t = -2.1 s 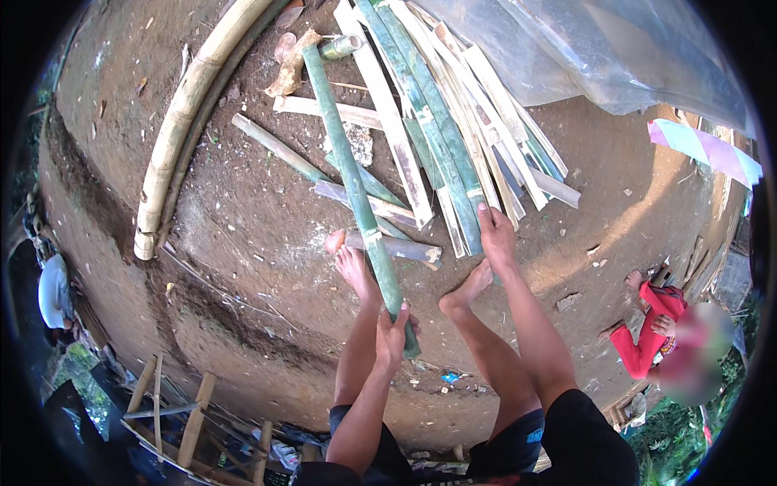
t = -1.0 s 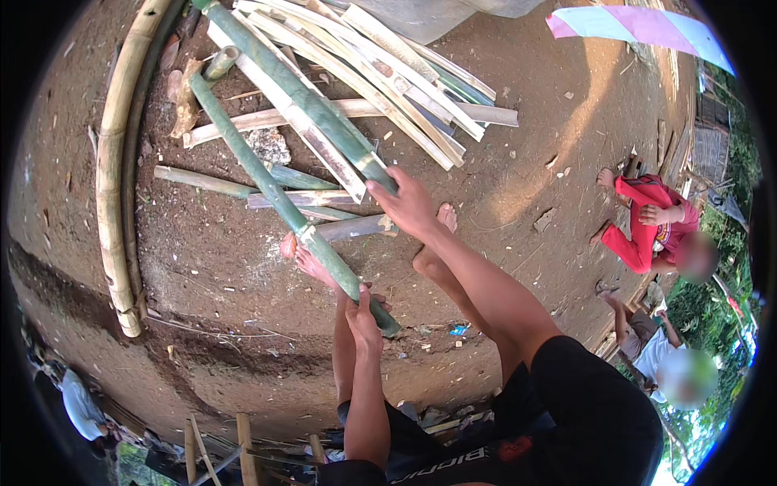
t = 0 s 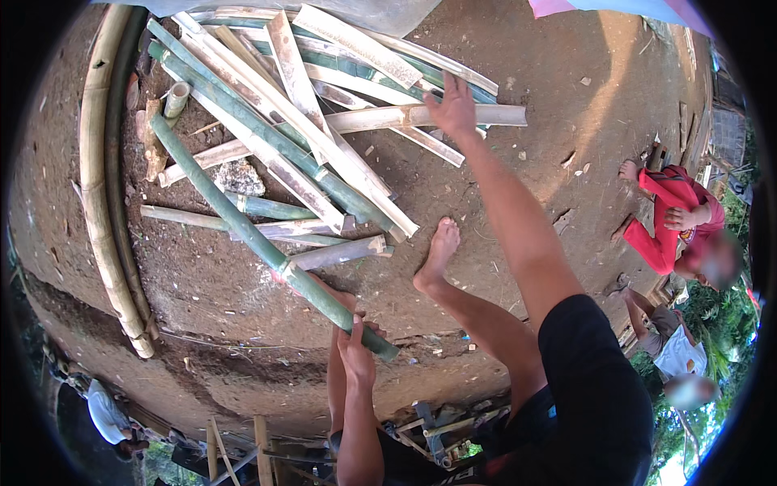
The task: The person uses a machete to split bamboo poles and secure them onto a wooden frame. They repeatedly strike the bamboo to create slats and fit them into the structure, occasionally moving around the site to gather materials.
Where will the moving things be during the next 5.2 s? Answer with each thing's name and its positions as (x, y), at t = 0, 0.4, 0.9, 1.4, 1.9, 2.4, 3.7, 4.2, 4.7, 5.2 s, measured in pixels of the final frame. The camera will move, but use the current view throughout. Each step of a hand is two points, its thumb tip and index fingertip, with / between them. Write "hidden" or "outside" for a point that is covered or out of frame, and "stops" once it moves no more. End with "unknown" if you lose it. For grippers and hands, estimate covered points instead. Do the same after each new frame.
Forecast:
bundle of split bamboo slats: (370, 61) (370, 61) (354, 64) (353, 64) (347, 73) (367, 59) (206, 483) outside outside outside
left hand: (356, 317)/(361, 314) (357, 314)/(361, 312) (359, 313)/(363, 312) (359, 311)/(362, 309) (358, 311)/(361, 308) (358, 312)/(360, 308) (263, 409)/(289, 371) outside/(435, 444) outside outside
right hand: (421, 100)/(439, 77) (422, 128)/(441, 95) (434, 120)/(453, 86) (433, 124)/(451, 101) (430, 134)/(449, 115) (482, 126)/(486, 104) (407, 397)/(391, 379) outside outside outside

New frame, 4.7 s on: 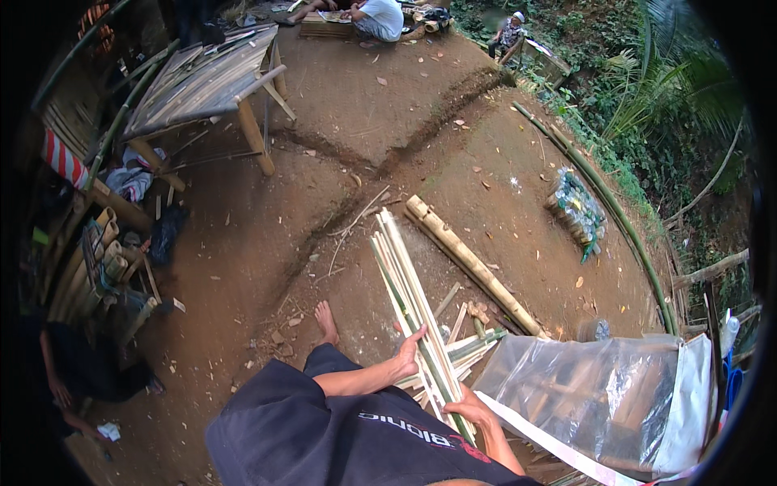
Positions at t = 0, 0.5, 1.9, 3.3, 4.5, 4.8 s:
bundle of split bamboo slats: (419, 322) (326, 175) (217, 51) (213, 79) stops
left hand: (422, 324)/(436, 332) (340, 202)/(367, 206) (228, 68)/(236, 60) (219, 88)/(219, 95) (258, 66)/(259, 69) (272, 70)/(273, 75)
right hand: (444, 407)/(443, 384) (394, 287)/(409, 251) (277, 47)/(269, 50) (292, 38)/(288, 40) stops

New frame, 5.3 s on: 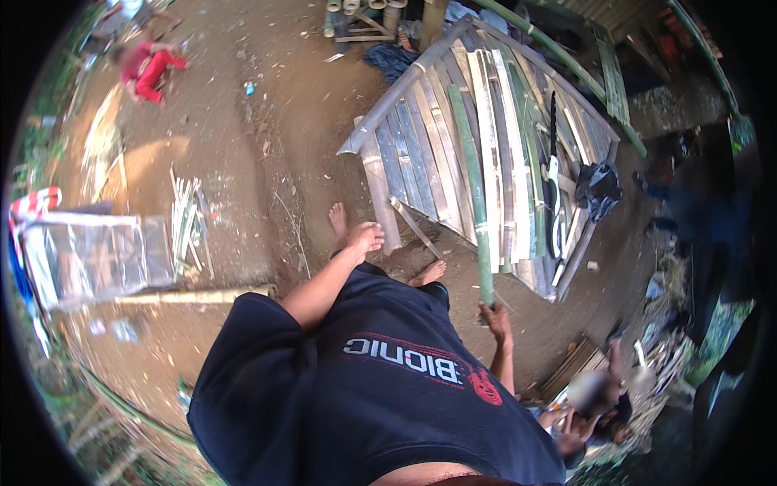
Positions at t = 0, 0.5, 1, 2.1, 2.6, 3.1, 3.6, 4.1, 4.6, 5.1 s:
long green bamboo slat: (477, 200) (457, 213) (434, 197) (425, 141) (424, 146) (464, 150) (477, 147) stops
left hand: (378, 224)/(379, 225) (358, 135)/(355, 142) (367, 137)/(369, 146) (343, 89)/(342, 97) (404, 29)/(414, 35) (278, 130)/(272, 135) (299, 144)/(298, 146) (326, 115)/(325, 119) (403, 94)/(395, 101) (457, 34)/(457, 31)
right hand: (482, 301)/(483, 309) (456, 316)/(440, 329) (424, 305)/(409, 314) (350, 231)/(330, 241) (381, 235)/(373, 249) (459, 240)/(467, 256) (391, 189)/(395, 194) (421, 212)/(422, 217) (352, 163)/(359, 176) (349, 176)/(344, 188)

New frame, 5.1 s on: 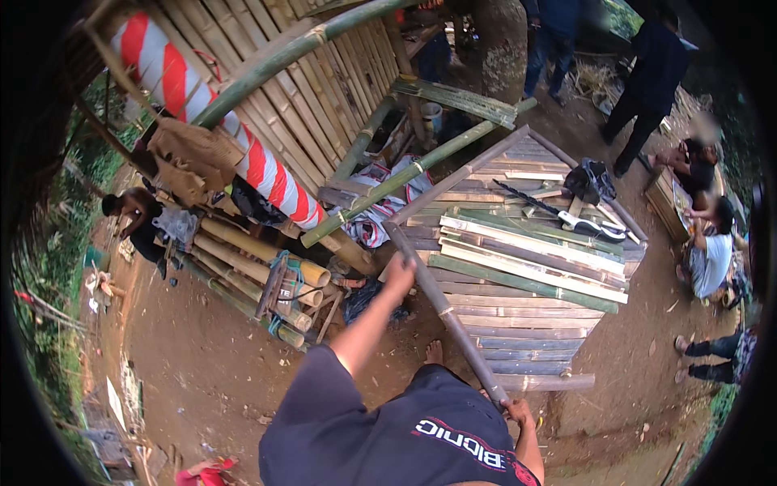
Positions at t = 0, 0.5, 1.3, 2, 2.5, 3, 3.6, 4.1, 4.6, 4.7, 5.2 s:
long green bamboo slat: (528, 284) (528, 284) (528, 284) (528, 284) (528, 284) (528, 284) (522, 288) (546, 294) (475, 150) (473, 120) outside
left hand: (410, 259)/(399, 255) (337, 42)/(318, 14) (304, 49)/(290, 22) unknown
right hand: (500, 402)/(504, 407) (509, 391)/(517, 389) (465, 317)/(470, 318) (471, 321)/(476, 323) (504, 283)/(501, 288) (524, 275)/(524, 279) (543, 287)/(538, 295) (557, 292)/(550, 296) (639, 269)/(631, 239) (661, 254)/(657, 227) (562, 8)/(550, 5)

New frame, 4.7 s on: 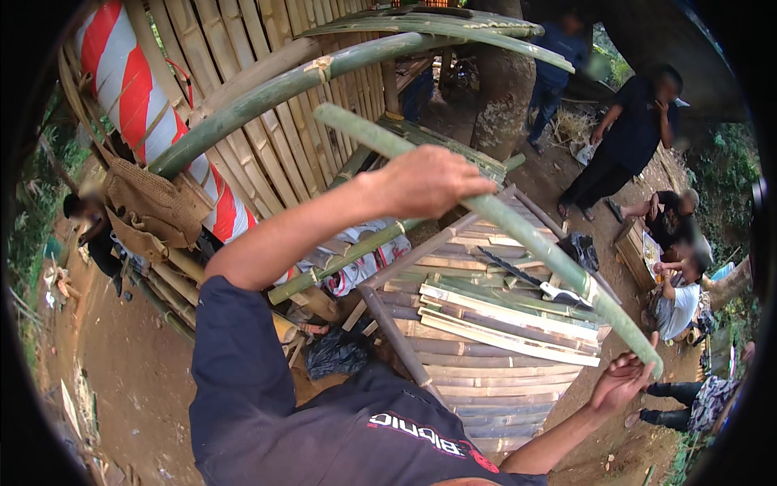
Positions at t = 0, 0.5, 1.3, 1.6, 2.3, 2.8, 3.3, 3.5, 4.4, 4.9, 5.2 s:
long green bamboo slat: (510, 221) (444, 30) (438, 41) (442, 44) (451, 44) (485, 41) hidden hidden hidden hidden hidden
left hand: (467, 192)/(485, 186) (375, 28)/(378, 17) (420, 42)/(414, 36) (419, 42)/(410, 38) (415, 39)/(408, 30) (433, 205)/(443, 185) (329, 369)/(330, 370) (345, 351)/(346, 351) (354, 377)/(354, 376) (357, 379)/(354, 382) (373, 383)/(370, 387)
right hand: (653, 361)/(653, 333) (614, 99)/(602, 92) (559, 72)/(551, 69) (553, 70)/(546, 67) (557, 76)/(547, 78) (516, 390)/(511, 387) (479, 406)/(479, 407) (458, 404)/(467, 399) (449, 413)/(457, 408) (458, 425)/(462, 423) (455, 445)/(459, 444)

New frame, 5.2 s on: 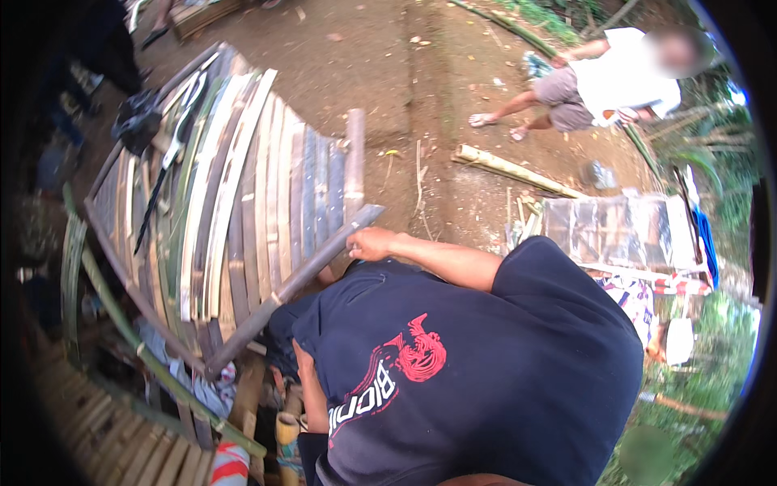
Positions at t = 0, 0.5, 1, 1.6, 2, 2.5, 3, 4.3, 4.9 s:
left hand: (304, 337)/(310, 338) (293, 318)/(300, 317) (307, 327)/(314, 324) (340, 349)/(346, 346) (362, 385)/(368, 384) (375, 406)/(382, 404) (375, 439)/(397, 397) (151, 237)/(159, 240) (170, 301)/(178, 295)
right hand: (357, 254)/(356, 247) (363, 249)/(360, 240) (371, 272)/(374, 268) (378, 291)/(388, 285) (366, 301)/(371, 294) (360, 286)/(366, 281) (288, 246)/(294, 242) (296, 251)/(287, 219) (206, 218)/(207, 206)

